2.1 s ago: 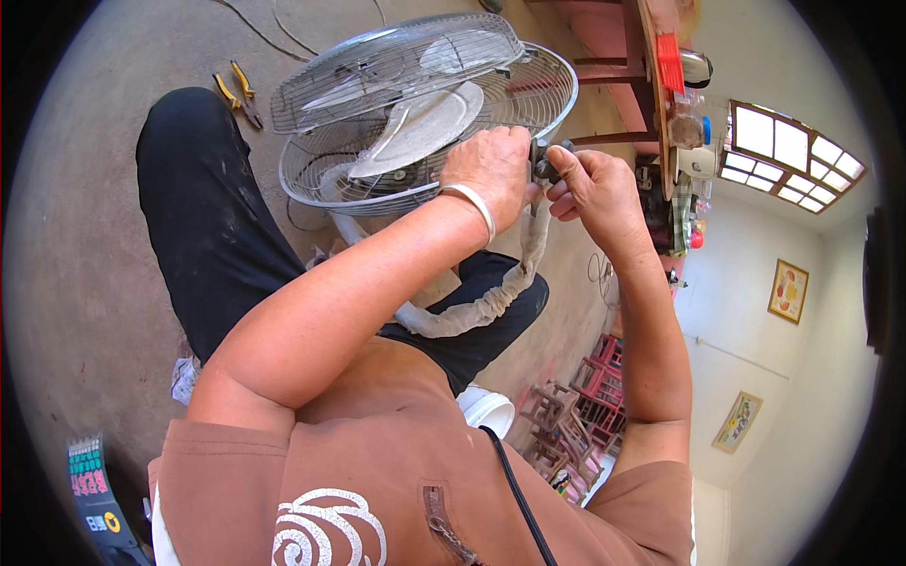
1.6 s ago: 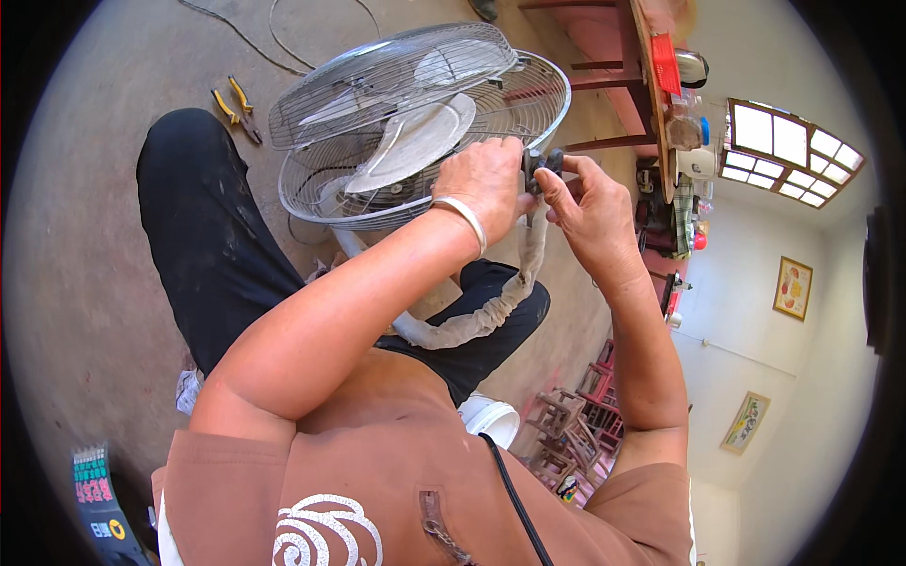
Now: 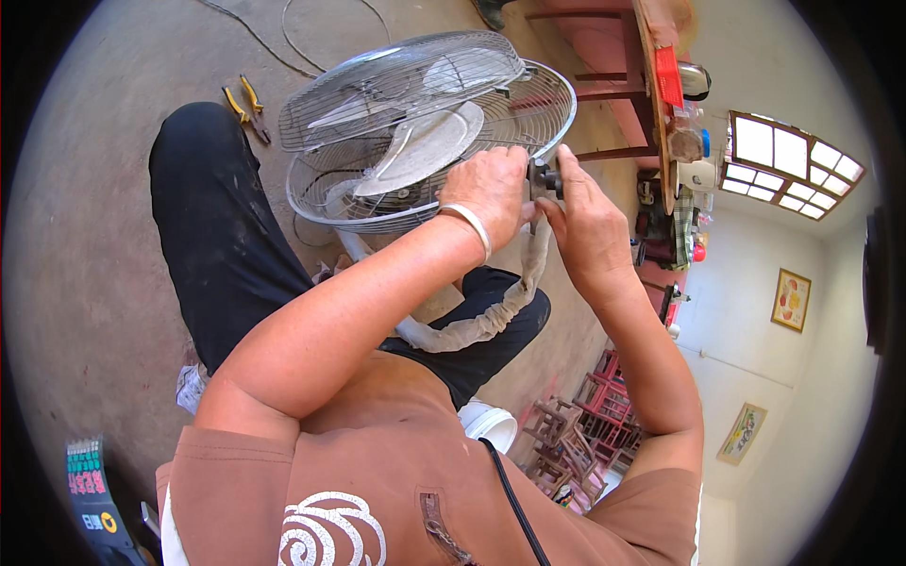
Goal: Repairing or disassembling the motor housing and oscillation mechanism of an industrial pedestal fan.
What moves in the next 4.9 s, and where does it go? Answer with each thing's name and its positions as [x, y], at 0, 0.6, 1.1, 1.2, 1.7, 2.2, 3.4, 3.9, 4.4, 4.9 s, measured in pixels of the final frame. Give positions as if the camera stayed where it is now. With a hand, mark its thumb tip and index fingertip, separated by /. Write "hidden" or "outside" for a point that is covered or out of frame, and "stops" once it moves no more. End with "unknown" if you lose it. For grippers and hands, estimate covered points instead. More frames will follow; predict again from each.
metal cage fan with tubular stand: [425, 149] [424, 149] [428, 150] [426, 149] [429, 152] [425, 153] [451, 142] [467, 125] [481, 134] [503, 153]
black three-lobed knob: [548, 178] [550, 182] [549, 182] [548, 181] [546, 182] [548, 182] [535, 175] [532, 177] [516, 209] [510, 199]
left hand: [530, 204]/[513, 172] [534, 208]/[514, 174] [534, 211]/[515, 176] [533, 210]/[514, 175] [529, 199]/[515, 176] [532, 208]/[513, 177] [522, 201]/[497, 173] [513, 201]/[484, 171] [486, 224]/[467, 201] [480, 215]/[466, 192]
right hand: [549, 198]/[559, 153] [552, 199]/[555, 157] [552, 195]/[552, 170] [552, 196]/[559, 169] [540, 201]/[556, 165] [550, 205]/[571, 151] [544, 207]/[540, 153] [538, 198]/[551, 171] [508, 219]/[517, 207] [497, 220]/[517, 210]

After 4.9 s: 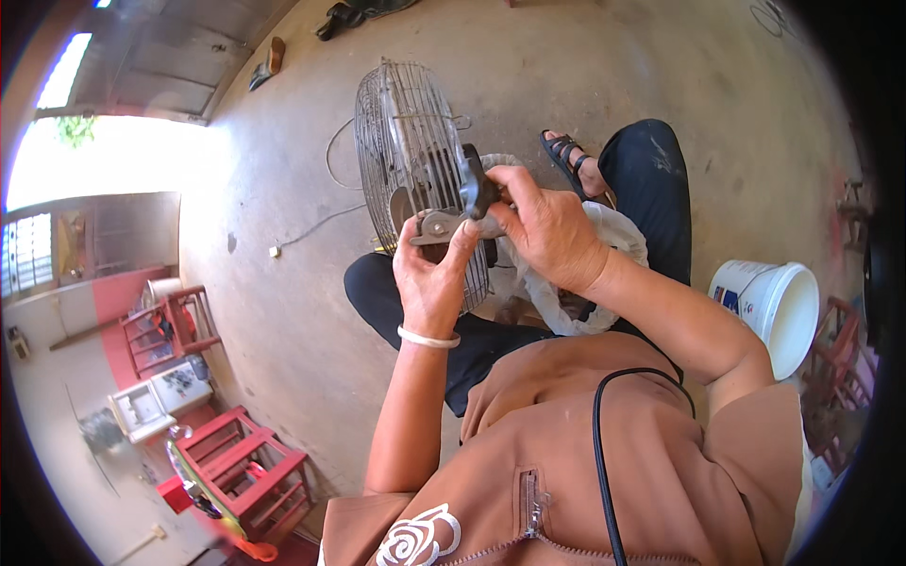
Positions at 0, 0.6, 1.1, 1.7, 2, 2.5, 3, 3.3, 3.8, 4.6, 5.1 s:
metal cage fan with tubular stand: [422, 177] [419, 175] [420, 186] [412, 187] [399, 195] [404, 205] [410, 218] [407, 219] [412, 207] [401, 168] [425, 164]
black three-lobed knob: [476, 181] [463, 184] [460, 198] [452, 236] [456, 213] [446, 236] [437, 229] [438, 236] [436, 231] [366, 128] [415, 135]
left hand: [472, 222]/[452, 217] [462, 217]/[449, 213] [466, 219]/[456, 217] [477, 225]/[463, 220] [488, 215]/[472, 208] [493, 224]/[470, 216] [487, 248]/[465, 222] [407, 222]/[453, 214] [410, 243]/[450, 227] [451, 189]/[434, 176] [490, 232]/[448, 208]
right hand: [489, 206]/[495, 173] [482, 195]/[490, 177] [481, 201]/[479, 181] [482, 245]/[467, 213] [483, 231]/[476, 200] [478, 237]/[463, 215] [476, 216]/[469, 210] [464, 220]/[464, 216] [467, 231]/[464, 208] [383, 138]/[394, 126] [432, 154]/[439, 147]

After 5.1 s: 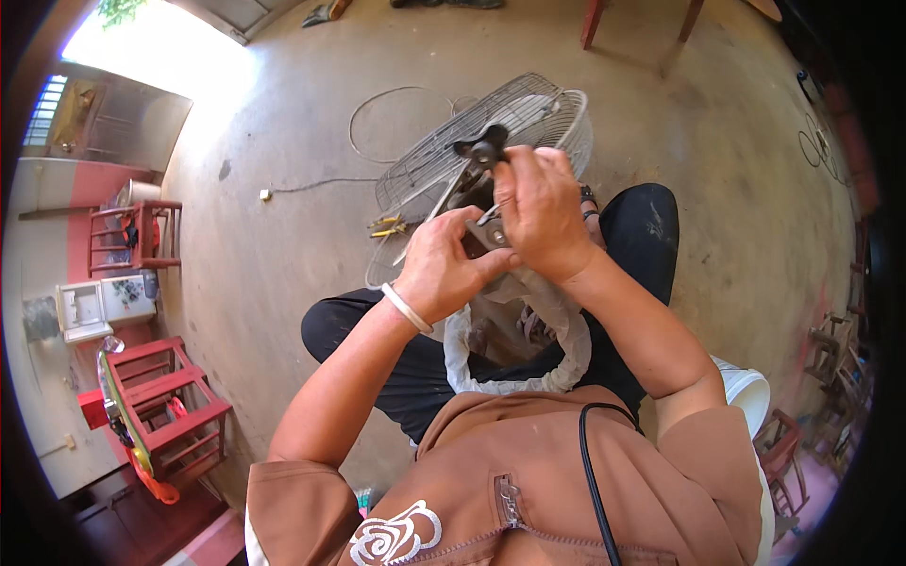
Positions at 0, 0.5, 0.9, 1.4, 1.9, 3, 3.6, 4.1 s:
metal cage fan with tubular stand: [478, 177] [474, 168] [471, 152] [458, 176] [445, 197] [441, 203] [484, 218] [471, 200]
black three-lobed knob: [484, 147] [583, 218] [557, 240] [531, 236] [524, 262] [505, 318] [488, 342] [513, 295]
left hand: [513, 262]/[476, 224] [516, 249]/[487, 221] [485, 230]/[464, 217] [473, 270]/[454, 248] [461, 294]/[440, 274] [476, 321]/[448, 301] [475, 343]/[451, 315] [502, 292]/[476, 269]
right hand: [494, 172]/[501, 167] [574, 237]/[566, 220] [562, 257]/[565, 245] [546, 249]/[551, 237] [537, 272]/[540, 261] [530, 317]/[505, 294] [522, 344]/[499, 322] [542, 309]/[514, 279]

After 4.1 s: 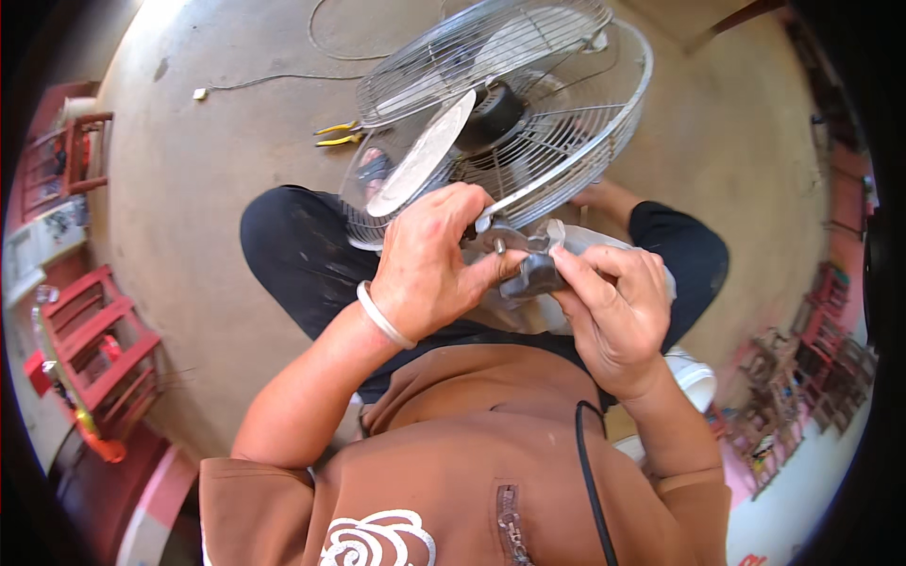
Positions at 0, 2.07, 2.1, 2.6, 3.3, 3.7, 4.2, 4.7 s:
metal cage fan with tubular stand: [495, 125] [446, 147] [446, 146] [471, 140] [444, 139] [438, 144] [436, 141] [440, 151]
black three-lobed knob: [534, 276] [520, 233] [526, 230] [553, 229] [551, 228] [523, 248] [466, 259] [446, 284]
left hand: [510, 259]/[481, 223] [532, 228]/[507, 206] [533, 228]/[506, 206] [542, 233]/[519, 200] [528, 240]/[505, 216] [464, 269]/[455, 229] [447, 265]/[448, 243] [434, 295]/[419, 283]
right hand: [562, 297]/[550, 261] [542, 254]/[526, 205] [544, 255]/[535, 201] [578, 247]/[553, 162] [570, 245]/[545, 204] [546, 259]/[525, 210] [504, 258]/[475, 219] [482, 276]/[460, 245]

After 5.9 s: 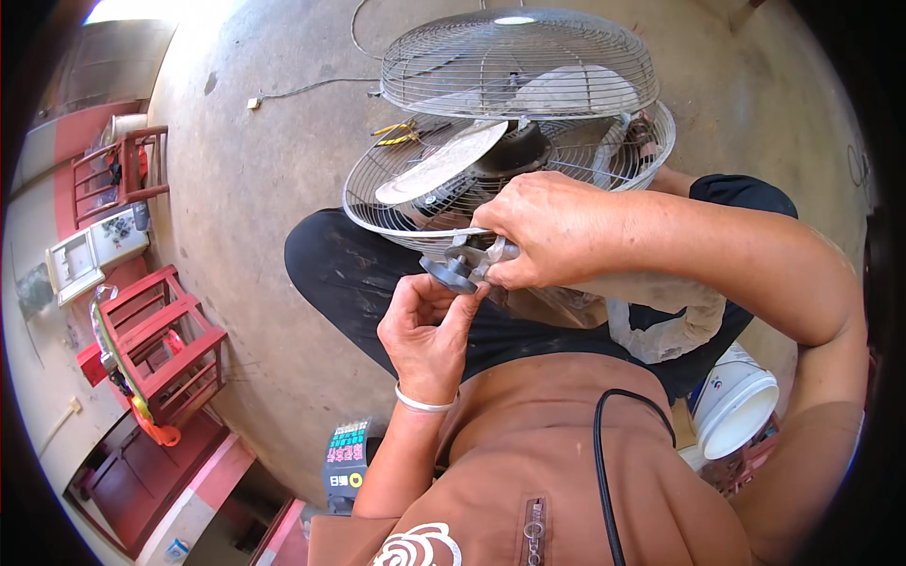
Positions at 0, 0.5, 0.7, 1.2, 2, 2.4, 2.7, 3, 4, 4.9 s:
metal cage fan with tubular stand: [512, 139] [519, 137] [521, 139] [524, 138] [524, 138] [521, 141] [522, 139] [524, 140] [526, 132] [490, 94]
black three-lobed knob: [450, 270] [452, 268] [451, 266] [455, 263] [447, 279] [448, 271] [440, 281] [449, 274] [448, 267] [370, 178]
left hand: [476, 286]/[453, 290] [473, 290]/[450, 283] [472, 282]/[442, 285] [471, 286]/[436, 264] [470, 295]/[425, 243] [461, 289]/[420, 242] [449, 291]/[417, 249] [459, 290]/[425, 242] [465, 286]/[420, 245] [385, 195]/[350, 163]
right hand: [510, 271]/[512, 243] [505, 270]/[514, 240] [503, 270]/[509, 242] [503, 271]/[509, 240] [501, 272]/[508, 244] [500, 272]/[508, 242] [499, 272]/[507, 242] [500, 272]/[508, 244] [499, 267]/[511, 244] [408, 179]/[423, 169]

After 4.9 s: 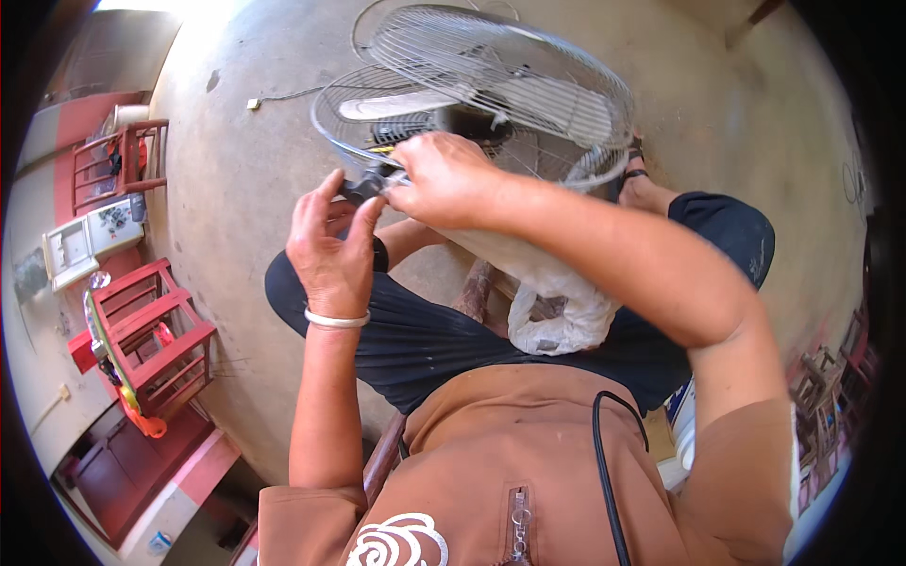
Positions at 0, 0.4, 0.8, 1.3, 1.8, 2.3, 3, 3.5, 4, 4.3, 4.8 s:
metal cage fan with tubular stand: [478, 113] [467, 123] [470, 125] [472, 127] [476, 130] stops
black three-lobed knob: [362, 188] [381, 229] [372, 224] [372, 224] [371, 218] [368, 219] [366, 221] [368, 219] [368, 214] [377, 225] [374, 217]
left hand: [376, 204]/[345, 173] [390, 242]/[360, 222] [380, 238]/[351, 204] [374, 243]/[346, 209] [377, 238]/[374, 215] [378, 237]/[349, 206] [383, 232]/[348, 203] [388, 241]/[342, 198] [382, 231]/[352, 194] [364, 205]/[370, 215] [347, 187]/[375, 227]
right hand: [398, 191]/[413, 182] [410, 239]/[417, 209] [408, 236]/[413, 205] [405, 230]/[418, 217] [404, 235]/[415, 212] [405, 233]/[416, 212] [407, 238]/[417, 217] [407, 233]/[416, 216] stops

